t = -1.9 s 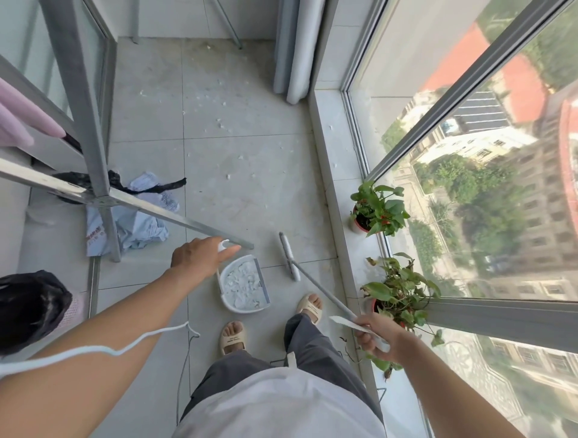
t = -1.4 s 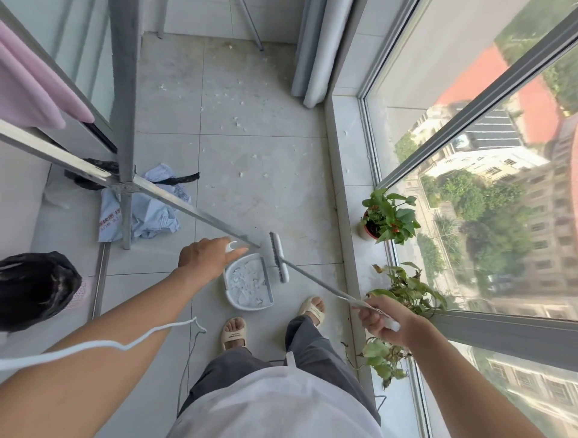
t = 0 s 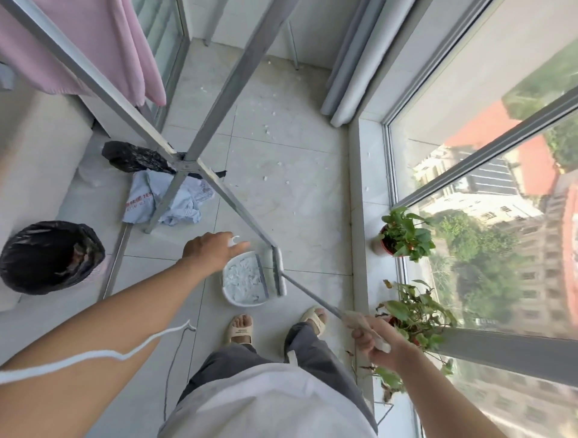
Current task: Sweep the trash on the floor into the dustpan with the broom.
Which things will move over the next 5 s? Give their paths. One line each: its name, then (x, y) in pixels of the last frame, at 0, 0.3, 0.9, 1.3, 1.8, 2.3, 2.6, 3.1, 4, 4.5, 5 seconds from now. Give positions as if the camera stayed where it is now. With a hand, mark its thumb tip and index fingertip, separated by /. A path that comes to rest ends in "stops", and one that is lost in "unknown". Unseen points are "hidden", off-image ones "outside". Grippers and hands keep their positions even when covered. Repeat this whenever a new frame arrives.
white long-handled dustpan: (244, 278) (264, 276) (370, 283) (403, 259) (372, 198) (372, 173) (387, 177) (393, 194) (362, 235) (348, 251) (342, 263)
white and gray broom with tag: (312, 295) (368, 304) (410, 333) (411, 305) (416, 229) (407, 192) (419, 180) (410, 166) (361, 192) (384, 208) (382, 224)
left hand: (249, 242)/(232, 235) (273, 225)/(255, 223) (383, 223)/(357, 218) (402, 185)/(374, 186) (396, 137)/(372, 142) (374, 117)/(352, 131) (373, 131)/(348, 145) (371, 171)/(347, 183) (342, 228)/(323, 248) (335, 239)/(311, 252) (328, 244)/(306, 258)
right hand: (353, 327)/(350, 327) (406, 360)/(407, 362) (416, 368)/(421, 370) (413, 332)/(417, 331) (424, 247)/(424, 245) (414, 210)/(414, 210) (430, 203)/(428, 200) (422, 182)/(423, 179) (386, 212)/(386, 216) (426, 211)/(421, 215) (408, 242)/(402, 248)

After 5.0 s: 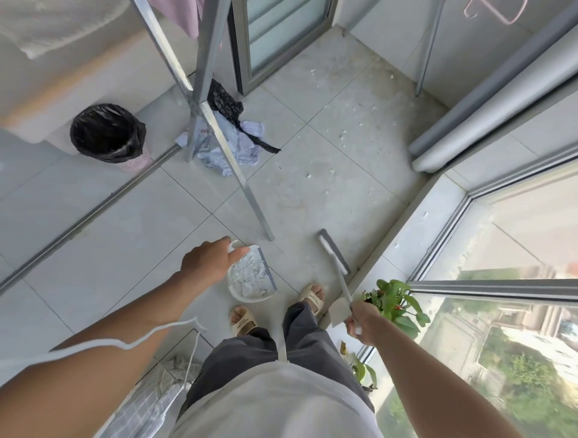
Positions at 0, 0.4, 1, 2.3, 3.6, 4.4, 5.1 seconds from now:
white long-handled dustpan: (250, 275) (230, 281) (228, 284) (248, 270) (197, 288) (273, 268) (409, 245)
white and gray broom with tag: (340, 275) (314, 276) (297, 283) (300, 280) (288, 292) (370, 268) (434, 261)
left hand: (245, 245)/(225, 246) (233, 246)/(214, 248) (235, 243)/(219, 242) (251, 229)/(231, 229) (184, 253)/(168, 261) (281, 212)/(257, 218) (426, 172)/(394, 163)
right hand: (352, 313)/(343, 314) (373, 313)/(368, 316) (365, 295)/(360, 302) (354, 301)/(343, 305) (331, 317)/(322, 325) (399, 306)/(395, 312) (432, 310)/(428, 305)

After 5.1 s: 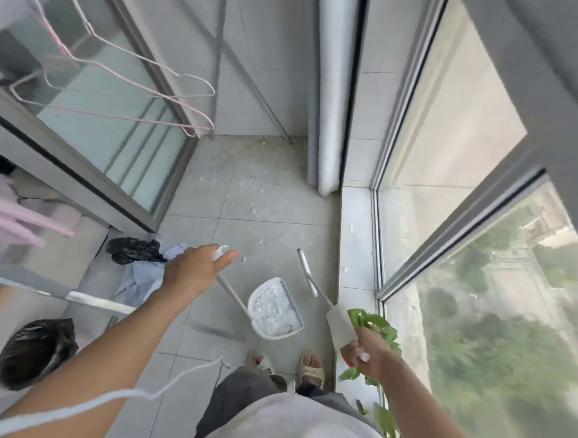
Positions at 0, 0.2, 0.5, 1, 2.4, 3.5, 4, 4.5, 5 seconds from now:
white long-handled dustpan: (274, 309) (281, 291) (298, 274) (302, 256) (303, 215) (303, 217) (306, 205) (311, 182) (318, 177)
white and gray broom with tag: (323, 295) (339, 280) (367, 256) (373, 245) (350, 207) (351, 228) (375, 191) (366, 158) (351, 165)
left hand: (236, 250)/(222, 251) (259, 236)/(241, 237) (282, 222)/(262, 226) (300, 205)/(284, 205) (311, 183)/(295, 186) (307, 179)/(291, 184) (305, 163)/(288, 166) (321, 147)/(303, 150) (331, 139)/(317, 142)
right hand: (347, 342)/(342, 339) (366, 333)/(357, 329) (388, 314)/(376, 309) (396, 292)/(386, 291) (384, 229)/(373, 227) (364, 251)/(357, 249) (387, 215)/(385, 209) (369, 159)/(363, 155) (385, 175)/(375, 173)

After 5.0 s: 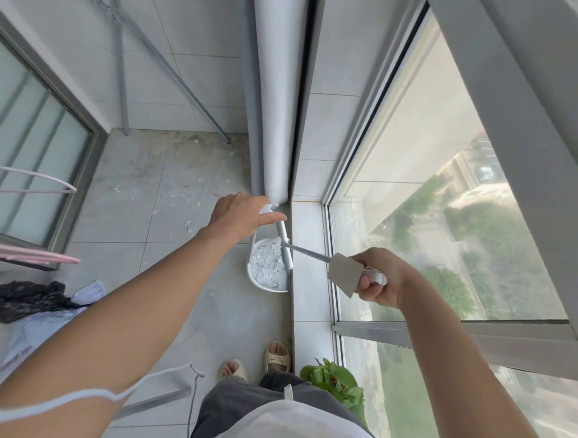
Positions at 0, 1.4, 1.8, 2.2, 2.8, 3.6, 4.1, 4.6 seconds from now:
white long-handled dustpan: (268, 264) (270, 284) (271, 284) (268, 285) (260, 284) (187, 349) (164, 345) (192, 316)
white and gray broom with tag: (312, 254) (320, 277) (333, 247) (326, 273) (332, 294) (292, 311) (270, 303) (259, 252)
left hand: (283, 213)/(264, 208) (279, 237)/(254, 236) (283, 235)/(259, 234) (280, 232)/(258, 229) (257, 237)/(237, 234) (145, 280)/(114, 305) (132, 304)/(108, 330) (125, 314)/(112, 331)
right hand: (355, 273)/(343, 270) (337, 309)/(331, 303) (357, 287)/(345, 278) (373, 310)/(363, 301) (375, 335)/(365, 331) (308, 352)/(295, 356) (276, 345)/(282, 346) (278, 280)/(282, 282)

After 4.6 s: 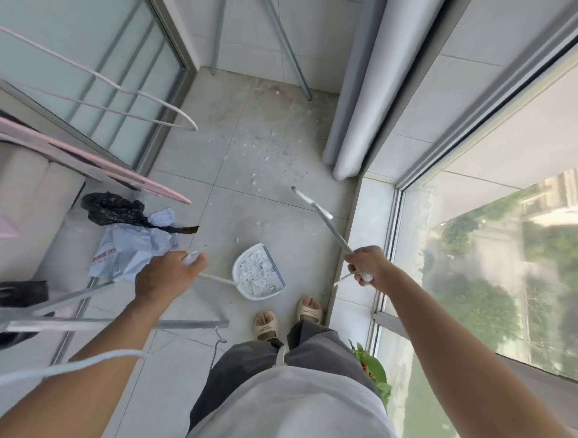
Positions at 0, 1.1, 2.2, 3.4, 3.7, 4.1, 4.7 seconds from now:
white long-handled dustpan: (256, 272) (228, 295) (211, 316) (204, 329) (201, 341) (190, 368) (181, 366)
white and gray broom with tag: (331, 228) (328, 250) (274, 302) (267, 320) (269, 327) (298, 332) (246, 351)
left hand: (201, 254)/(188, 265) (189, 273)/(178, 283) (194, 283)/(175, 291) (180, 300)/(160, 308) (158, 312)/(144, 315) (161, 329)/(148, 327) (166, 328)/(150, 330)
right hand: (346, 261)/(348, 264) (368, 285)/(361, 290) (312, 317)/(308, 324) (309, 339)/(297, 348) (330, 354)/(321, 360) (331, 373)/(318, 375) (307, 372)/(299, 381)

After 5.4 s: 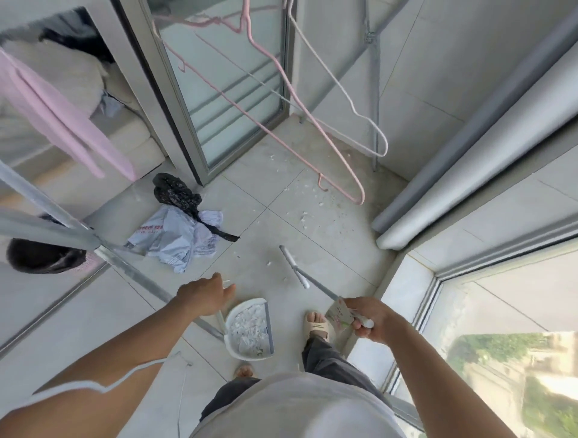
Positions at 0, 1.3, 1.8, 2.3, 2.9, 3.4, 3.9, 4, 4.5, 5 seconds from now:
white long-handled dustpan: (248, 330) (258, 313) (268, 306) (260, 308) (243, 345) (218, 417) outside outside outside outside
white and gray broom with tag: (316, 284) (273, 253) (250, 253) (290, 252) (241, 283) (201, 320) (219, 312) (220, 308) (180, 306) (150, 310)
left hand: (234, 283)/(213, 284) (231, 292)/(216, 306) (243, 290)/(228, 310) (226, 302)/(215, 325) (186, 348)/(179, 367) outside outside outside outside outside
right hand: (343, 305)/(339, 314) (306, 261)/(293, 269) (287, 245)/(277, 248) (333, 244)/(327, 243) (284, 274)/(276, 274) (230, 308)/(229, 304) (263, 285)/(266, 285) (263, 277)/(267, 275) (239, 280)/(246, 280) (209, 287)/(213, 286)

